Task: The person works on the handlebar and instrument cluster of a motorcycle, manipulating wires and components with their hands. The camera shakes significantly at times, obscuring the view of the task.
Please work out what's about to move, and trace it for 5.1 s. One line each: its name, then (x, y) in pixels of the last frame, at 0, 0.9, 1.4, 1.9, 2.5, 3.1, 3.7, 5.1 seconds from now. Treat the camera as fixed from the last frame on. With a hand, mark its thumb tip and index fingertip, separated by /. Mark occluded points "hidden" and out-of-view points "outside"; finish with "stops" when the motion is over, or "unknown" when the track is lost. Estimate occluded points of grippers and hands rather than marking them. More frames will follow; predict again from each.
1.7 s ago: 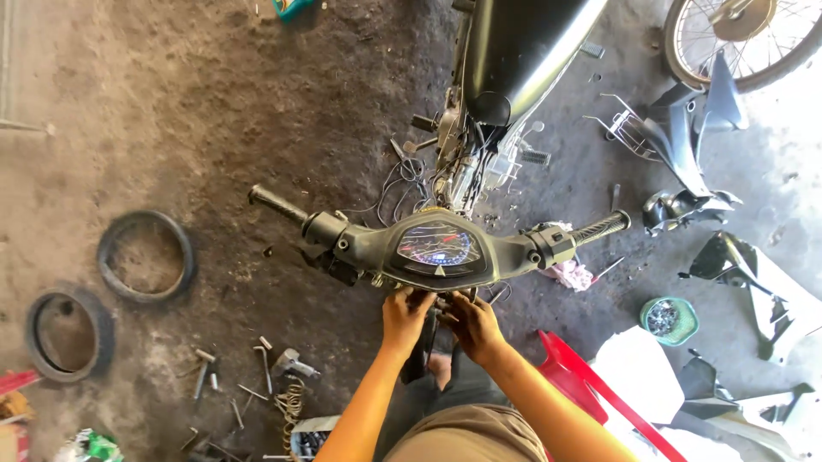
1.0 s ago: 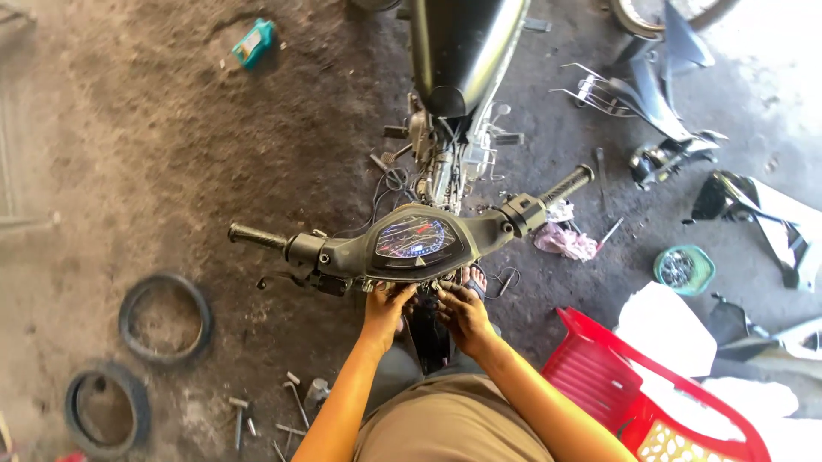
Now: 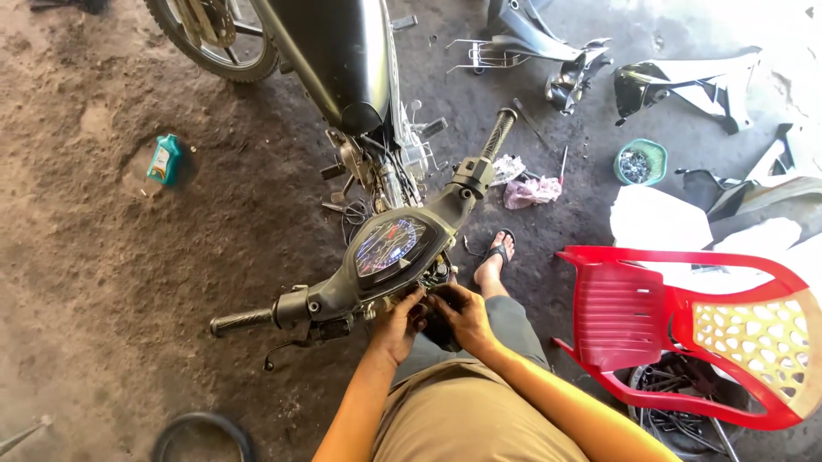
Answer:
motorcycle handlebar with instrument cluster: (390, 250) (390, 251) (389, 255) (390, 254) (393, 258) (391, 260) (393, 257) (417, 276)
right hand: (433, 299)/(432, 294) (440, 287)/(442, 282) (432, 308)/(437, 293) (446, 283)/(446, 279) (448, 264)/(443, 266) (448, 266)/(442, 274) (446, 269)/(440, 272) (455, 269)/(447, 270)

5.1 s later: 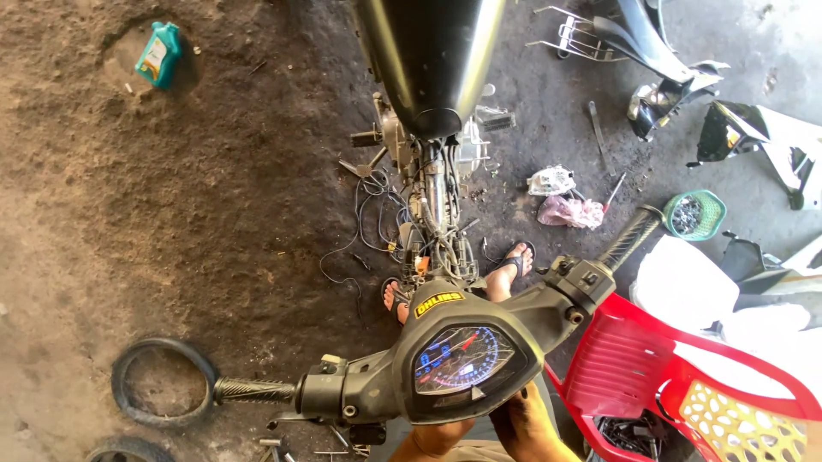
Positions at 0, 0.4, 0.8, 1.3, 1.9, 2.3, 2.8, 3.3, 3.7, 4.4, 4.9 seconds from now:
motorcycle handlebar with instrument cluster: (460, 359) (450, 367) (440, 373) (431, 375) (426, 366) (429, 368) (418, 360) (417, 366) (416, 362) (418, 366) (422, 371)
bundle of wires with connectors: hidden hidden hidden (488, 416) (474, 401) (467, 406) (454, 394) (460, 398) (464, 397) (463, 403) (466, 410)
right hand: (509, 372)/(494, 359) (509, 374)/(489, 362) (495, 392)/(484, 380) (497, 385)/(482, 384) (486, 387)/(474, 386) (480, 393)/(468, 389) (466, 391)/(458, 380) (479, 386)/(466, 376) (478, 391)/(472, 379) (471, 402)/(467, 385) (475, 409)/(468, 386)

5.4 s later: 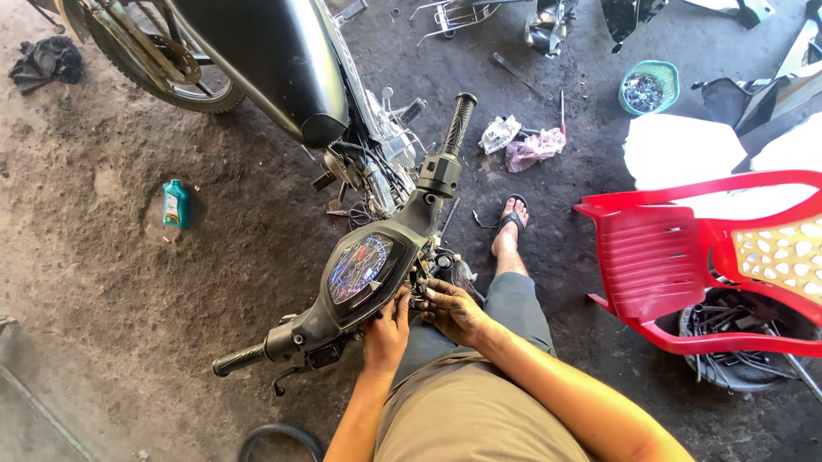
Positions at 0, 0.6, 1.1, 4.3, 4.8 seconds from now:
motorcycle handlebar with instrument cluster: (362, 271) (361, 272) (361, 274) (390, 206) (379, 198)
bundle of wires with connectors: (417, 294) (418, 293) (417, 292) (441, 240) (435, 244)
right hand: (430, 292)/(420, 282) (429, 291)/(421, 282) (429, 290)/(418, 281) (446, 249)/(443, 237) (439, 251)/(437, 242)

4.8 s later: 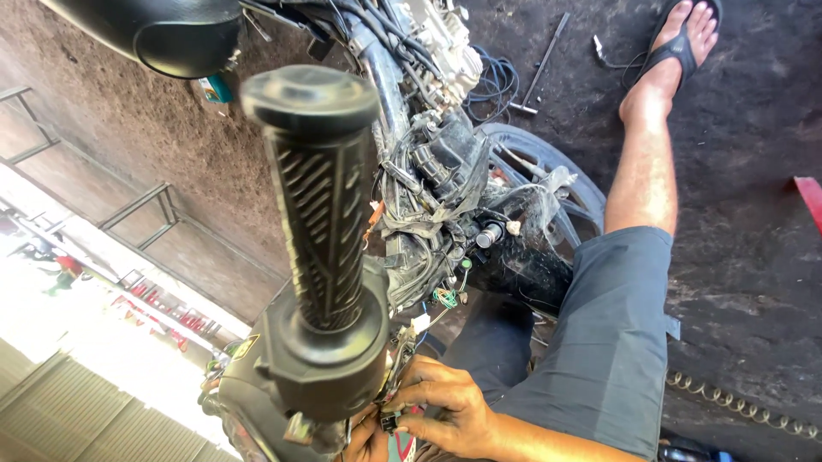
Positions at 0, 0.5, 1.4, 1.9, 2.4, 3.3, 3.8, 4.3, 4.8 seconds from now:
motorcycle handlebar with instrument cluster: (263, 404) (257, 411) (282, 441) outside outside (331, 443) (338, 431) (341, 427) (345, 417)
bundle of wires with connectors: (390, 413) (387, 416) (406, 412) outside outside outside (407, 454) (408, 449) (411, 440)
right hand: (397, 428)/(394, 404) (398, 434)/(393, 409) (415, 398)/(414, 413) (406, 461)/outside (409, 458)/outside (412, 439)/(408, 437) (428, 418)/(418, 424) (426, 423)/(412, 425) (430, 416)/(424, 420)

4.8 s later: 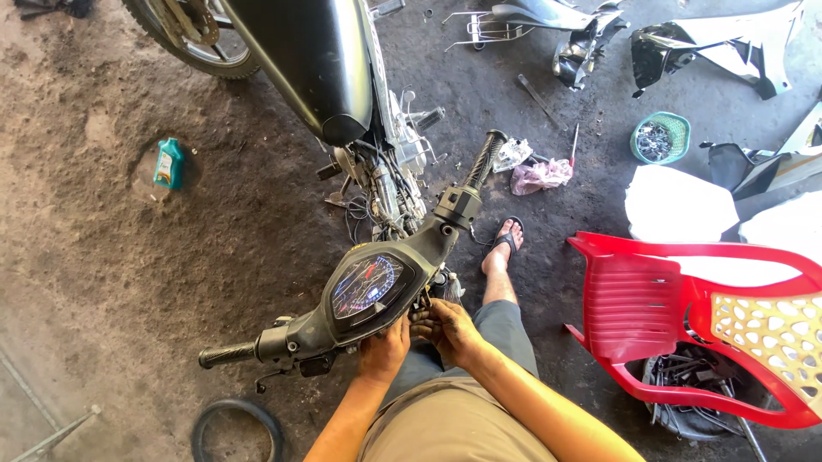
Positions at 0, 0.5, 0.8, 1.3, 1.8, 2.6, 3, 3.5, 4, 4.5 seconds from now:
motorcycle handlebar with instrument cluster: (369, 289) (369, 289) (368, 291) (368, 291) (370, 290) (374, 284) (374, 285) (379, 279) (385, 274) (378, 276)

